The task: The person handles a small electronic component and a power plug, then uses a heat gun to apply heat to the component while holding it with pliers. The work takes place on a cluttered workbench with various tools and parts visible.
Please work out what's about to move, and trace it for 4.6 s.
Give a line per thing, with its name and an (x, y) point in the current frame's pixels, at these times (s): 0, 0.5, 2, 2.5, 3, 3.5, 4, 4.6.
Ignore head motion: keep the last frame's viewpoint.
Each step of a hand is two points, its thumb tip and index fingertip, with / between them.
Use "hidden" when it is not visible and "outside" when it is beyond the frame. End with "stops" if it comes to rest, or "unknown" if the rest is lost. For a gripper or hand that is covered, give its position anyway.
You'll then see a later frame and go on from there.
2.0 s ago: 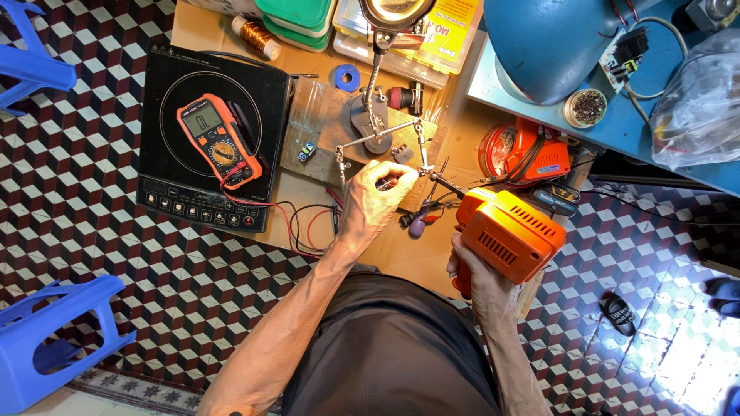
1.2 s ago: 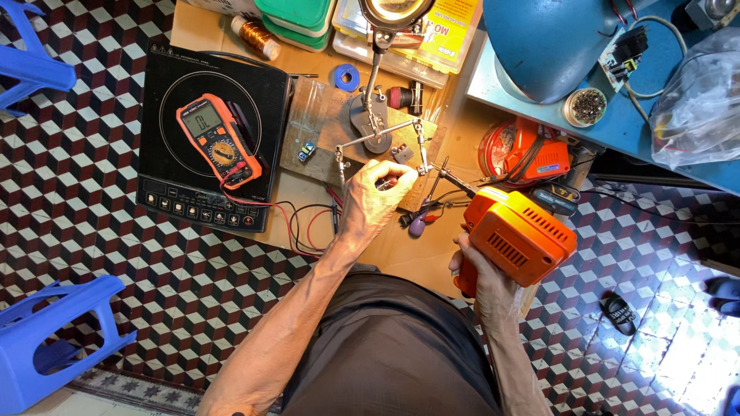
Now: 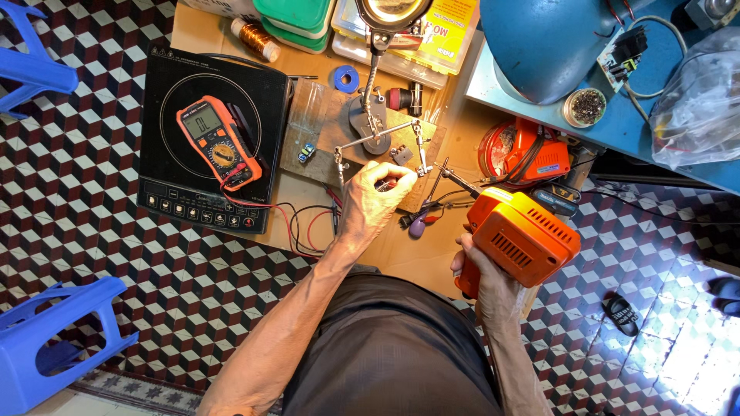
right hand: (467, 243)/(473, 225) (470, 242)/(473, 225) (458, 245)/(459, 244) stops

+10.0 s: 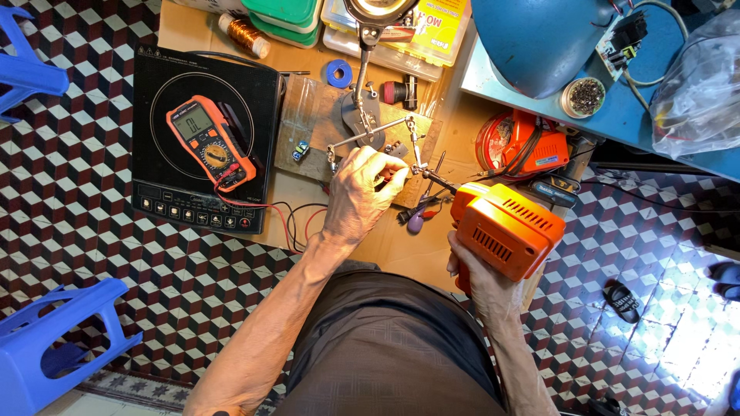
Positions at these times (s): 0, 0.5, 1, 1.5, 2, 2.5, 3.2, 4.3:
orange soldering gun: (506, 230) (507, 230) (513, 228) (517, 230) (519, 230) (520, 232) (518, 232) (617, 169)
right hand: (455, 240)/(455, 238) (455, 240)/(456, 234) (458, 238)/(461, 229) (462, 237)/(467, 224) (463, 239)/(468, 225) (466, 240)/(466, 229) (464, 240)/(466, 229) (574, 160)/(575, 164)

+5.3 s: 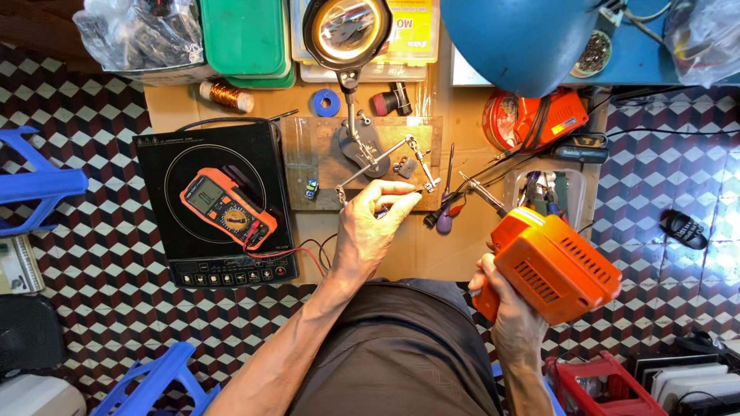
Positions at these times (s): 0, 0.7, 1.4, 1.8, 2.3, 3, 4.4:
orange soldering gun: (552, 266) (529, 266) (523, 265) stops
right hand: (490, 264)/(486, 261) (472, 268)/(469, 275) (469, 270)/(468, 264) (469, 272)/(471, 260) (468, 270)/(472, 256) stops

